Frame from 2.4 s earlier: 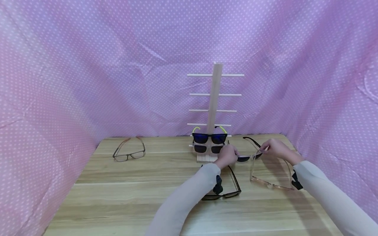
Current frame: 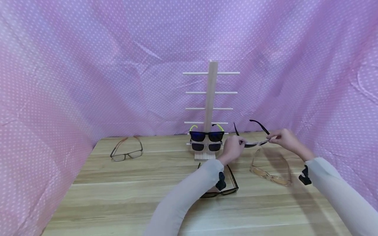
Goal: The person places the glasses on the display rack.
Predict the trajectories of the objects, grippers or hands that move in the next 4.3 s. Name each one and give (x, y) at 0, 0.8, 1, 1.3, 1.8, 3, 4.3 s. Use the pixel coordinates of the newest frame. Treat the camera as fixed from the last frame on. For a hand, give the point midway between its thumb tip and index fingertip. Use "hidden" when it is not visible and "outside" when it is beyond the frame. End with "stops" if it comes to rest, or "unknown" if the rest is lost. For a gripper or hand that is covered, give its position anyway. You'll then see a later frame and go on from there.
clear-framed sunglasses with blue lenses: (257, 144) (261, 147) (261, 148) (263, 145) (261, 140) (231, 141) (209, 130)
left hand: (246, 144) (247, 148) (247, 148) (246, 146) (242, 142) (210, 143) (191, 128)
right hand: (269, 141) (275, 146) (277, 146) (282, 142) (283, 136) (251, 136) (227, 127)

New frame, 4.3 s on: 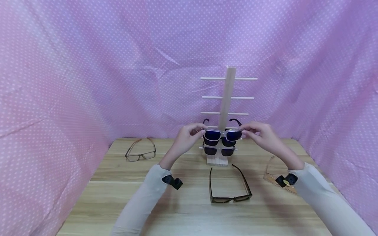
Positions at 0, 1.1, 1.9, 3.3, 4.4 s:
left hand: (205, 131) (206, 127) (206, 125) (208, 147) (212, 193)
right hand: (242, 132) (239, 130) (239, 127) (245, 148) (245, 188)

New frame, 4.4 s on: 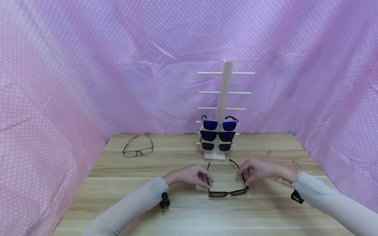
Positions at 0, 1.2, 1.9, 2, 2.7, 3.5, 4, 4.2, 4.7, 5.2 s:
tortoiseshell sunglasses: (228, 192) (229, 193) (227, 188) (225, 187) (201, 178) (179, 161) (173, 150) (171, 146) (177, 139) (191, 136)
left hand: (210, 188) (209, 196) (207, 190) (204, 188) (181, 175) (158, 163) (150, 153) (149, 149) (153, 142) (167, 137)
right hand: (242, 182) (246, 188) (246, 189) (245, 188) (221, 180) (197, 161) (190, 147) (190, 142) (198, 137) (214, 133)

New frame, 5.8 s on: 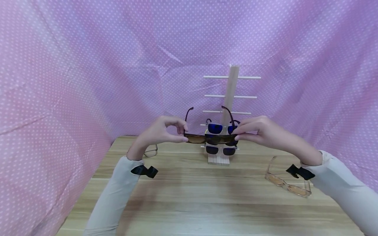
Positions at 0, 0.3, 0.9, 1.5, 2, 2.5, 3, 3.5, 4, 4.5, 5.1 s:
tortoiseshell sunglasses: (210, 138) (217, 138) (223, 138) (229, 134) (229, 130) (228, 124) (226, 120) (225, 116) (226, 113) stops
left hand: (185, 137) (191, 136) (198, 136) (204, 134) (206, 129) (206, 123) (205, 117) (206, 112) (208, 109) stops
right hand: (235, 137) (241, 137) (250, 139) (254, 135) (254, 130) (252, 124) (247, 119) (246, 113) (248, 110) stops

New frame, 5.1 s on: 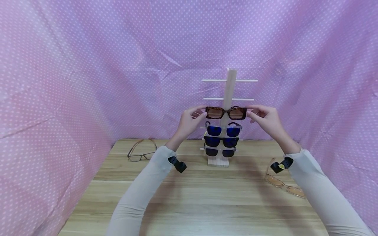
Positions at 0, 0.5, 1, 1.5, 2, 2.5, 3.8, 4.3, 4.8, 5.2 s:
left hand: (205, 110) (202, 109) (178, 120) (143, 134) (128, 141) (126, 145) (127, 156) (128, 157) (131, 156) (132, 156)
right hand: (247, 110) (250, 111) (235, 121) (196, 134) (168, 139) (165, 143) (156, 154) (156, 154) (160, 153) (161, 151)

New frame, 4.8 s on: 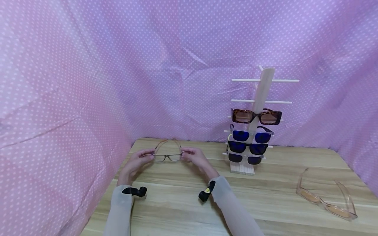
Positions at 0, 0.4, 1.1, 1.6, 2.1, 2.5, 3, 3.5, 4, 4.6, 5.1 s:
thin-framed eyeglasses with orange temples: (167, 156) (169, 155) (171, 147) (173, 142) (180, 137) (191, 134) (212, 134) (230, 137) (247, 140) (263, 143) (262, 142)
left hand: (151, 155) (152, 154) (154, 146) (154, 139) (159, 133) (167, 128) (185, 127) (201, 131) (216, 134) (232, 137) (233, 134)
right hand: (180, 153) (181, 152) (184, 144) (188, 139) (196, 133) (210, 128) (234, 127) (253, 133) (269, 138) (288, 141) (287, 140)

